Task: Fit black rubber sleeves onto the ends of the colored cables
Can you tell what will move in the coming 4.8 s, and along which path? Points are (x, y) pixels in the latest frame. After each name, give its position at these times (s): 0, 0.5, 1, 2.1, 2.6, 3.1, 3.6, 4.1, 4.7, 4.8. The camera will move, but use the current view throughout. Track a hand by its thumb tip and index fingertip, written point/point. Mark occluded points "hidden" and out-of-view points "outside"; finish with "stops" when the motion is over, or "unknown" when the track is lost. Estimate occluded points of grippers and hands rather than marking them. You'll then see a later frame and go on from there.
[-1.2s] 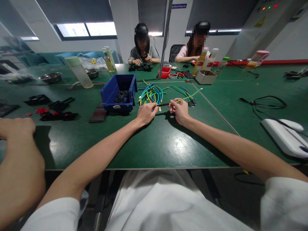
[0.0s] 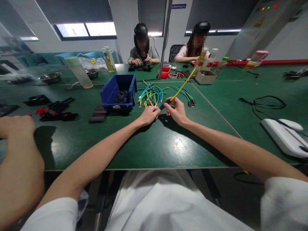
yellow-green cable with ring terminal: (182, 87) (182, 86) (179, 87) (181, 88) (180, 91) (179, 89) (182, 86) (187, 84) (191, 82) (193, 83)
left hand: (160, 111)/(160, 116) (160, 111)/(160, 116) (161, 111)/(161, 117) (161, 109)/(157, 114) (160, 113)/(159, 113) (162, 114)/(161, 112) (155, 110)/(154, 101) (154, 110)/(152, 104) (156, 106)/(151, 104) (154, 104)/(151, 104)
right hand: (164, 104)/(167, 101) (165, 104)/(167, 100) (164, 104)/(167, 98) (164, 105)/(167, 101) (163, 104)/(164, 101) (167, 104)/(168, 95) (173, 99)/(172, 92) (181, 97)/(182, 90) (189, 96)/(190, 95) (192, 97)/(192, 96)

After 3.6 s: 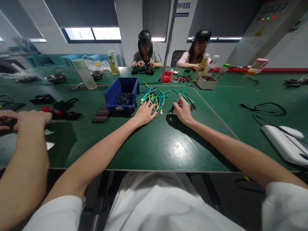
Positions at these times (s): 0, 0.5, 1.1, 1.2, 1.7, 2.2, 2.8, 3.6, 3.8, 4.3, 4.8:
yellow-green cable with ring terminal: (184, 90) (189, 88) (193, 87) (195, 88) (192, 91) (190, 95) stops
black rubber sleeve: (172, 109) hidden hidden hidden hidden hidden hidden (193, 106) stops
yellow-green cable with ring terminal: hidden hidden hidden hidden hidden hidden hidden (151, 94) (151, 94) (154, 95) (167, 101)
left hand: (157, 113)/(156, 104) (156, 112)/(154, 107) (158, 108)/(153, 107) (156, 107)/(153, 106) (156, 106)/(153, 104) (157, 107)/(154, 104) (158, 107)/(155, 104) (159, 109)/(155, 103) (159, 109)/(156, 103) (161, 111)/(159, 105) (165, 121)/(165, 115)
right hand: (174, 103)/(174, 96) (182, 101)/(184, 94) (190, 100)/(191, 100) (193, 101)/(193, 100) (193, 102)/(194, 102) (192, 102)/(193, 103) (192, 103)/(191, 102) (200, 91)/(193, 93) (191, 91)/(185, 95) (165, 111)/(162, 110) (167, 108)/(164, 108)

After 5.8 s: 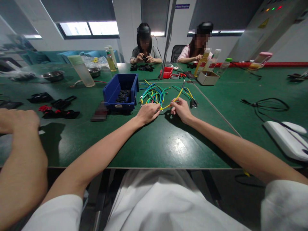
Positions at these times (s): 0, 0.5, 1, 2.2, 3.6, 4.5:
left hand: (160, 112)/(160, 110) (157, 104)/(157, 103) (124, 91)/(126, 87) (128, 102)/(130, 99) (128, 100)/(130, 102) (129, 95)/(128, 97)

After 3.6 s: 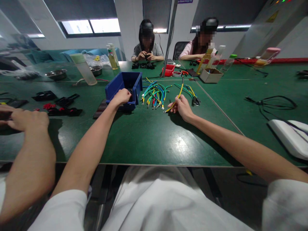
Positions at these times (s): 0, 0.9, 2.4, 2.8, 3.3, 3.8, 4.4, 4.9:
black rubber sleeve: (130, 94) (130, 93) (153, 100) (153, 103) (155, 106) (156, 107) stops
left hand: (130, 97)/(131, 100) (130, 93)/(130, 95) (155, 103)/(158, 100) (153, 104)/(158, 103) (158, 108)/(160, 106) stops
right hand: (174, 98)/(176, 99) (172, 99)/(174, 98) (169, 101)/(174, 93) (170, 101)/(175, 94) (168, 102)/(174, 100) stops

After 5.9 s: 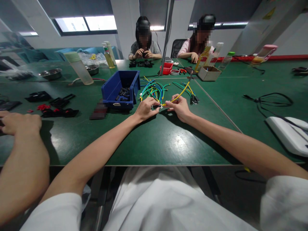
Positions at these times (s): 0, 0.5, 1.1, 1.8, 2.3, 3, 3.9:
right hand: (165, 102)/(173, 100) (165, 103)/(172, 101) (164, 104)/(171, 101) (164, 105)/(169, 102) (163, 107)/(168, 103) (162, 108)/(166, 105) (162, 109)/(166, 106)

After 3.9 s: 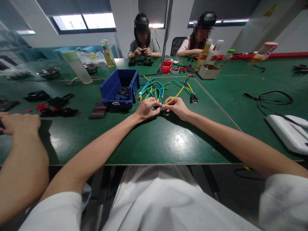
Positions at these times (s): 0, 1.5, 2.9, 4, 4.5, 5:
black rubber sleeve: (157, 107) (160, 103) (163, 104) stops
left hand: (159, 108)/(160, 107) (156, 107)/(159, 105) (162, 110)/(164, 109) (164, 114)/(165, 112) stops
right hand: (161, 107)/(165, 105) (163, 102)/(168, 103) (166, 99)/(169, 101) stops

